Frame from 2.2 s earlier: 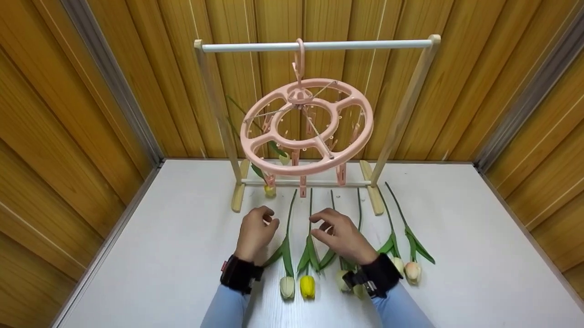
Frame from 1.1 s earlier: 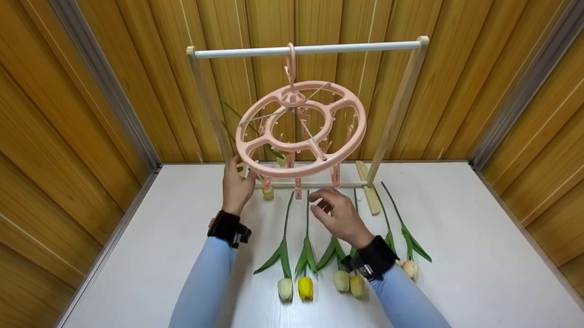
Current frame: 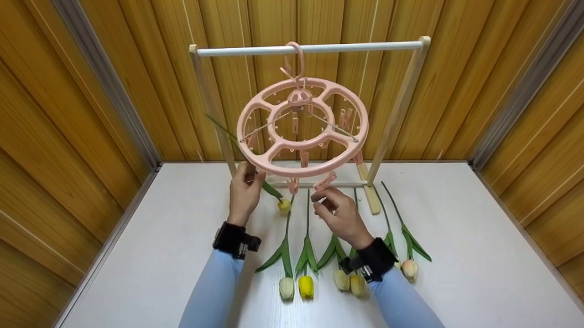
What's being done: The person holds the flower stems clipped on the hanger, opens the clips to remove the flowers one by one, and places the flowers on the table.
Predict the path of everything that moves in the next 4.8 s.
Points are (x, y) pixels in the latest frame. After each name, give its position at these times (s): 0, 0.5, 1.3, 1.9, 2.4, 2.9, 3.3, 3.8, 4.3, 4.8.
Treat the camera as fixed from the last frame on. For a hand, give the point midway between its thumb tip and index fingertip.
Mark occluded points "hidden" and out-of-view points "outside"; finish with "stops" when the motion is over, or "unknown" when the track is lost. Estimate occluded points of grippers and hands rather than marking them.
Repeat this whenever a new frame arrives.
yellow tulip: hidden (265, 185) (274, 198) (278, 207) (280, 208) (282, 210) (282, 209) (286, 209) stops

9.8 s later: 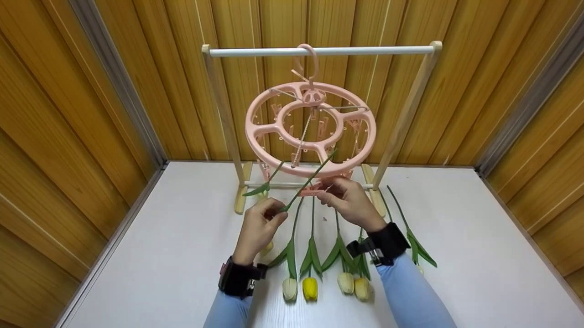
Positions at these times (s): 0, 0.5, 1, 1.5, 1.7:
yellow tulip: (286, 208) (284, 209) (279, 209) (268, 208) (264, 206)
left hand: (292, 215) (291, 216) (286, 216) (276, 212) (272, 212)

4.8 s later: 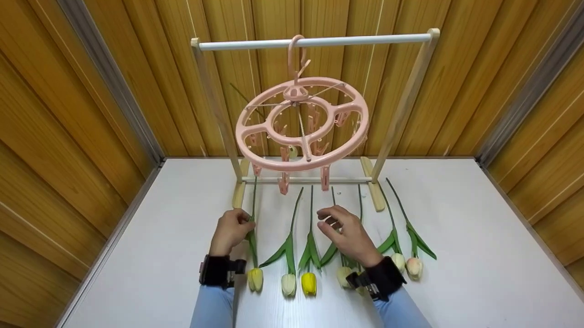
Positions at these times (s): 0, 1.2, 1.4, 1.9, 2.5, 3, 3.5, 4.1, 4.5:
yellow tulip: (252, 226) (262, 239) stops
left hand: (257, 227) (266, 240) (268, 242) (269, 244) (266, 244) (265, 218) (261, 186) (246, 149) (253, 148)
right hand: (322, 223) (306, 237) (304, 237) (304, 238) (305, 237) (307, 228) (312, 209) (317, 196) (322, 191)

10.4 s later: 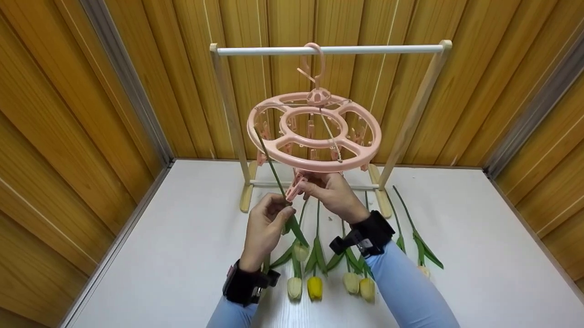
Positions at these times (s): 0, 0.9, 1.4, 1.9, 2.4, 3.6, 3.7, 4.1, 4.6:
cream white tulip: (288, 210) (287, 209) (284, 210) (277, 208) (269, 204) (244, 215) (244, 215) (243, 222) (245, 230)
left hand: (298, 207) (295, 209) (292, 209) (285, 208) (275, 205) (251, 215) (250, 216) (251, 225) (253, 231)
right hand: (302, 184) (304, 186) (303, 186) (304, 181) (311, 189) (322, 208) (322, 210) (318, 217) (315, 224)

